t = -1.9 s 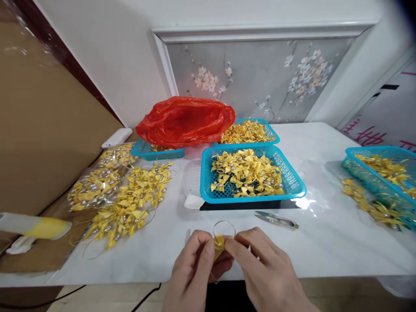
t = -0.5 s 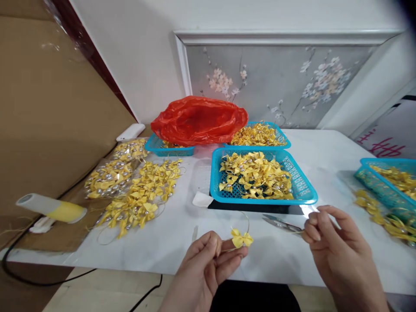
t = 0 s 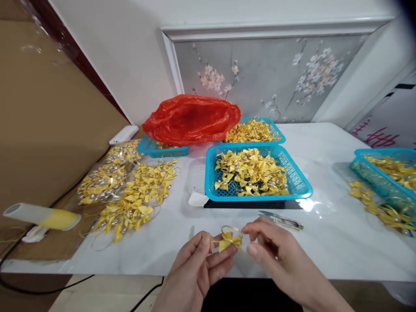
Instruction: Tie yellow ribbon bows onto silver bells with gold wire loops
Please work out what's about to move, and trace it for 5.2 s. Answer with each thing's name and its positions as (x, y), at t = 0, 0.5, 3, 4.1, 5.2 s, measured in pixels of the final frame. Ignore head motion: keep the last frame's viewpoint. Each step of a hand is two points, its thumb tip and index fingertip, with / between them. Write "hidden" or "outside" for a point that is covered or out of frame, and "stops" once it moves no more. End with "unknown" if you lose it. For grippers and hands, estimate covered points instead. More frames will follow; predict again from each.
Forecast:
yellow ribbon bow with silver bell and gold loop: (229, 241) (225, 238) (232, 256) (227, 241) (238, 257)
metal thread snips: (283, 221) (283, 221) (283, 221) (289, 244) (259, 255)
left hand: (214, 234)/(215, 241) (217, 230)/(211, 247) (242, 259)/(240, 270) (242, 244)/(237, 239) (259, 263)/(251, 250)
right hand: (246, 237)/(242, 237) (259, 237)/(252, 241) unknown

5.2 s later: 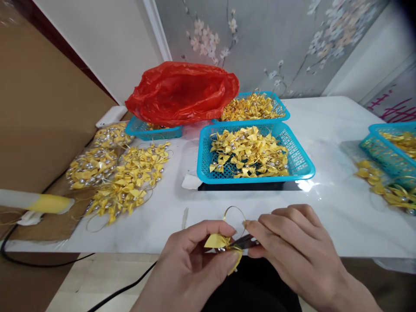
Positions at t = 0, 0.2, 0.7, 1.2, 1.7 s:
left hand: (245, 251)/(238, 236) (246, 252)/(239, 237) (244, 252)/(237, 237) (244, 250)/(236, 236) (238, 245)/(233, 232)

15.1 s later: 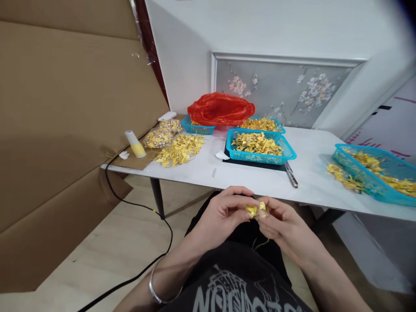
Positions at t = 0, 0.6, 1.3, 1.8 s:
yellow ribbon bow with silver bell and gold loop: (255, 210) (244, 210) (241, 208) (242, 196)
needle with yellow thread: (263, 243) (265, 241) (252, 200) hidden
left hand: (255, 211)/(264, 203) (242, 213)/(246, 210) (244, 210)/(242, 211) (241, 196)/(235, 201)
right hand: (257, 209)/(255, 213) (245, 212)/(245, 217) (251, 213)/(242, 219) (257, 199)/(250, 205)

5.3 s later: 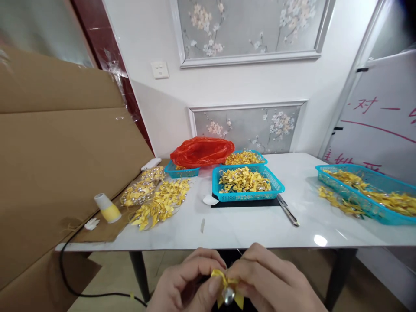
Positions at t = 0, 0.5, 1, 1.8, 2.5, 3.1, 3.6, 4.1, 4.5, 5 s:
yellow ribbon bow with silver bell and gold loop: (227, 285) (228, 284) (230, 282) (245, 284) (228, 275) (224, 271) (237, 273) (243, 283) (243, 285) (246, 289)
needle with yellow thread: (239, 252) (248, 253) (258, 254) (256, 260) (247, 287) (239, 274) hidden hidden hidden hidden

